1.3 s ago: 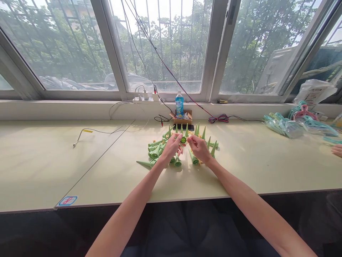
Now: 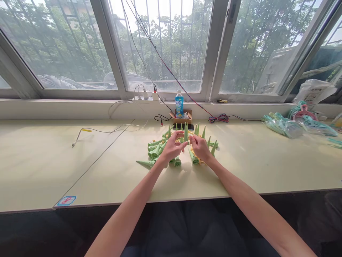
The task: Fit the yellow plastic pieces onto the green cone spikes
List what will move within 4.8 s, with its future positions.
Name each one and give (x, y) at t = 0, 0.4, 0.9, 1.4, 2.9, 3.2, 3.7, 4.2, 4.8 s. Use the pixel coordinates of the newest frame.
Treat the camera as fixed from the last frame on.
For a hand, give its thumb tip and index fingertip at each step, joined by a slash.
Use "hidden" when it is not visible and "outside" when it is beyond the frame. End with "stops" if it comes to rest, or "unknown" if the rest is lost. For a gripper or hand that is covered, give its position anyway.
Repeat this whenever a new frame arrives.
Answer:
green cone spike: (186, 133) (186, 135) (185, 138) (188, 140) (185, 141) (184, 140) (186, 138) (184, 141) (186, 134)
left hand: (189, 142)/(186, 134) (188, 143)/(187, 133) (188, 144)/(189, 138) (185, 142)/(193, 139) (187, 144)/(186, 136) (187, 144)/(186, 137) (184, 133)/(183, 142) (184, 136)/(184, 147) (190, 141)/(187, 142)

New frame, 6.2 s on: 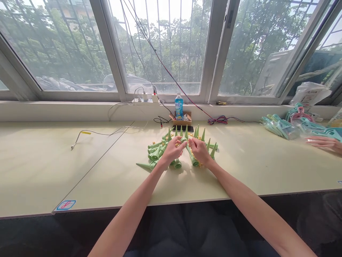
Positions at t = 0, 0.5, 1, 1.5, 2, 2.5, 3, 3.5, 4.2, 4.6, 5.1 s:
green cone spike: (186, 145) (185, 144) (184, 140) (182, 144) (183, 145) (182, 145) (183, 139) (183, 139) (184, 141) (184, 143) (185, 145)
left hand: (188, 141)/(185, 139) (187, 146)/(187, 139) (188, 144)/(184, 135) (183, 137)/(179, 137) (184, 139)/(180, 137) (185, 140)/(181, 138) (187, 145)/(184, 136) (188, 145)/(184, 138) (176, 133)/(182, 138) (182, 136)/(184, 145) (186, 139)/(184, 141)

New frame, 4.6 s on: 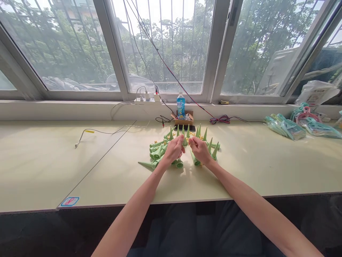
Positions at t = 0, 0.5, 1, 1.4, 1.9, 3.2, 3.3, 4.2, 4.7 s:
left hand: (184, 135)/(186, 144) (187, 138)/(186, 140) (189, 142)/(187, 137) (188, 144)/(189, 137) (187, 143)/(189, 136) (185, 138)/(184, 139) (185, 139)/(184, 139) (188, 144)/(189, 135) (185, 135)/(185, 132)

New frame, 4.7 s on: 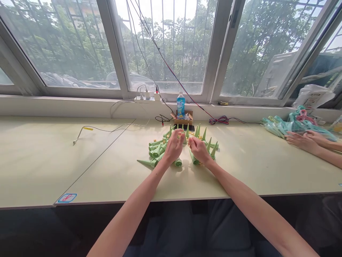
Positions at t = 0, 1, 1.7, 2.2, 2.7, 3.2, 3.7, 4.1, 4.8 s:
left hand: (184, 134)/(184, 132) (189, 141)/(186, 137) (188, 142)/(188, 136) (181, 132)/(184, 139) (183, 136)/(184, 141) (185, 138)/(185, 141) (187, 140)/(186, 138) (188, 143)/(187, 137) (188, 144)/(189, 135)

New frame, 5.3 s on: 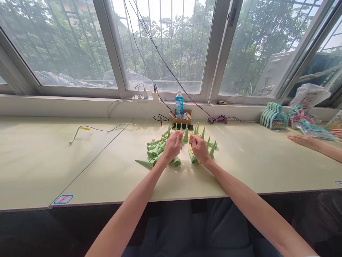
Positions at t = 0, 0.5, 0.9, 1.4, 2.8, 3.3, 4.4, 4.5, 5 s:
left hand: (183, 133)/(185, 135) (187, 137)/(186, 140) (188, 140)/(185, 136) (189, 142)/(187, 135) (185, 138)/(185, 138) (188, 142)/(186, 133) (180, 131)/(181, 139) (182, 133)/(183, 140) (187, 137)/(184, 139)

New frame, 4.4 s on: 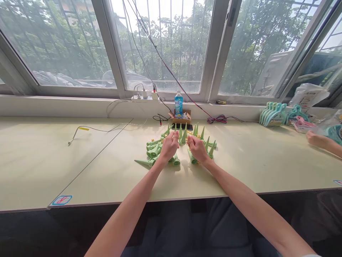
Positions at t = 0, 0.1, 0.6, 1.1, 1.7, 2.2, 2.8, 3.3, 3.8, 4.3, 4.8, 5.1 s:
green cone spike: (184, 137) (183, 138) (186, 141) (185, 144) (184, 144) (183, 141) (182, 140) (182, 142) (184, 142) (184, 135) (185, 136) (184, 138)
left hand: (179, 131)/(180, 139) (181, 133)/(182, 140) (187, 137)/(183, 139) (187, 139)/(183, 136) (186, 143)/(185, 136) (187, 142)/(186, 134) (181, 132)/(182, 138) (183, 137)/(183, 139) (186, 140)/(184, 137) (188, 143)/(184, 134) (187, 144)/(186, 136) (184, 135)/(183, 135)

